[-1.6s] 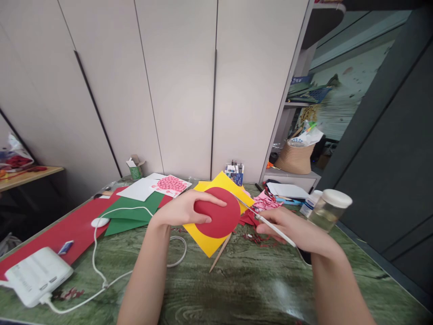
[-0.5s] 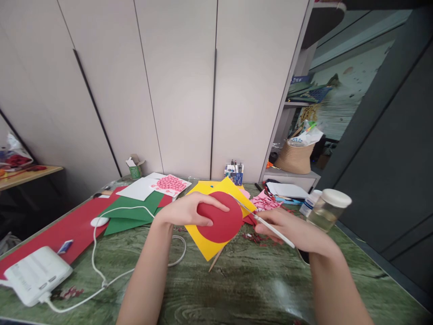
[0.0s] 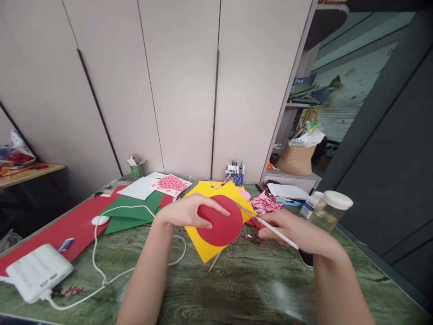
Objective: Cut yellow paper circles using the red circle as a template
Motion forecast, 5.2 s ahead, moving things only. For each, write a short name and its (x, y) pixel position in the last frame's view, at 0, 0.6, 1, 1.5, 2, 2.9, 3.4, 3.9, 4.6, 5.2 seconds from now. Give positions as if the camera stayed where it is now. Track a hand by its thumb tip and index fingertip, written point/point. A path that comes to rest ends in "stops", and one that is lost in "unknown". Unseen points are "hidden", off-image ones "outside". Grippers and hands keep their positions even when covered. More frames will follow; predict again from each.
red paper circle: (219, 220) (222, 225) (222, 228) (222, 230) (224, 233) (225, 240) (224, 235) (235, 256) (251, 183) (245, 186)
yellow paper square: (220, 221) (222, 225) (222, 228) (222, 230) (223, 233) (225, 239) (224, 235) (234, 255) (251, 183) (245, 184)
white-handled scissors: (262, 222) (263, 224) (265, 225) (265, 225) (264, 228) (269, 230) (298, 224) (252, 222) (298, 185) (292, 186)
left hand: (212, 226)/(230, 216) (214, 230)/(235, 221) (215, 233)/(236, 225) (214, 235)/(235, 228) (218, 238)/(238, 232) (217, 243)/(239, 239) (217, 238)/(237, 234) (231, 257)/(255, 261) (222, 183)/(226, 191) (236, 195)/(236, 199)
right hand: (256, 232)/(269, 240) (256, 234)/(267, 242) (258, 235)/(266, 243) (259, 239)/(274, 245) (258, 240)/(269, 245) (265, 245)/(274, 249) (291, 241)/(290, 235) (247, 238)/(252, 230) (270, 190)/(284, 191) (265, 193)/(278, 194)

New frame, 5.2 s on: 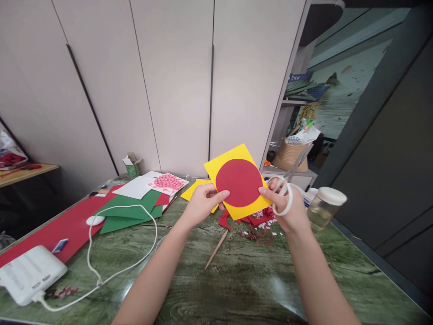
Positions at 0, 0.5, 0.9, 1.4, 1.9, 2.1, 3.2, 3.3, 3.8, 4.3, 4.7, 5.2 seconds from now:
left hand: (229, 192)/(231, 196) (229, 193)/(230, 197) (224, 190)/(219, 183) (230, 197)/(230, 192) (229, 194)/(226, 184) (228, 197)/(231, 183) (233, 191)/(238, 185) (233, 192)/(238, 185) (231, 191)/(237, 187) (234, 195)/(239, 190) stops

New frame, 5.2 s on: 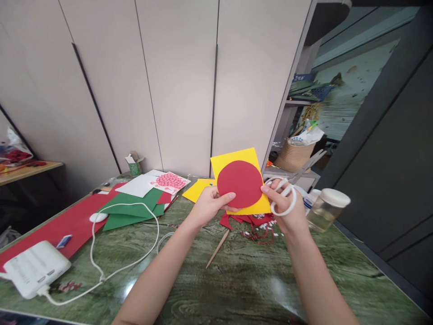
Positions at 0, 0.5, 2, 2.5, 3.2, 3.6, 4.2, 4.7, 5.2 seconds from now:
left hand: (237, 195)/(242, 189) (236, 195)/(241, 189) (234, 198)/(238, 201) (236, 198)/(241, 195) (235, 198)/(241, 193) (235, 197)/(240, 196) (235, 196)/(239, 196) (235, 197)/(237, 198) (239, 196)/(238, 187)

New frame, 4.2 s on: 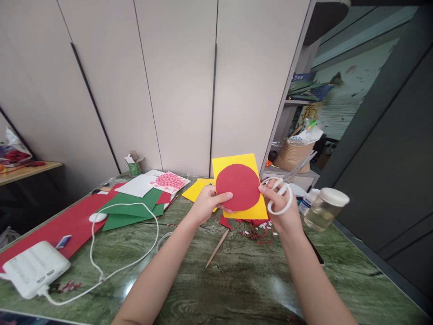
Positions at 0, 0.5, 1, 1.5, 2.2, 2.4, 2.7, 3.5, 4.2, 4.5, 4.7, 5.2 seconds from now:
red paper circle: (238, 187) (238, 188) (236, 189) (226, 182) (200, 175) (202, 176) (204, 177) (204, 176) (203, 176) (208, 177) stops
yellow paper square: (239, 186) (239, 187) (236, 188) (227, 180) (200, 172) (202, 173) (204, 173) (204, 173) (202, 172) (207, 173) stops
white-handled scissors: (286, 184) (285, 184) (286, 186) (296, 186) (238, 210) (239, 210) (240, 209) (241, 208) (242, 205) stops
left hand: (234, 195)/(238, 196) (234, 196)/(237, 197) (238, 195)/(237, 186) (229, 188)/(226, 180) (204, 178)/(195, 167) (207, 180)/(199, 170) (208, 181)/(201, 171) (209, 181)/(204, 174) (208, 180)/(202, 173) (213, 182)/(208, 176) stops
right hand: (259, 188)/(269, 190) (259, 188)/(269, 190) (257, 189)/(268, 192) (267, 186)/(271, 191) (227, 215)/(234, 231) (228, 214)/(236, 231) (230, 211)/(236, 230) (230, 211)/(240, 229) (231, 210)/(241, 226) (233, 210)/(241, 227) (234, 209)/(243, 225) (233, 209)/(244, 224)

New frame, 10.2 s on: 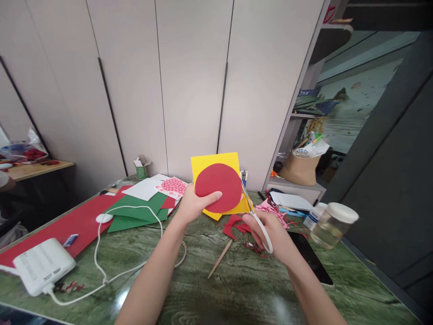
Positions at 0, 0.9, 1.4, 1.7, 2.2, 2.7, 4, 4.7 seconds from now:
red paper circle: (219, 188) (219, 191) (218, 191) (218, 191) (220, 194) (217, 196) (217, 199) (221, 205)
yellow paper square: (219, 184) (219, 187) (218, 187) (218, 187) (221, 190) (219, 190) (221, 193) (225, 197)
left hand: (221, 193)/(219, 181) (222, 196)/(220, 185) (221, 197)/(219, 183) (219, 198)/(218, 183) (222, 200)/(221, 188) (219, 202)/(219, 188) (218, 205)/(220, 193) (221, 210)/(224, 196)
right hand: (241, 216)/(255, 233) (243, 217)/(258, 234) (244, 219)/(259, 232) (244, 218)/(256, 232) (244, 217)/(257, 234) (245, 221)/(260, 236) stops

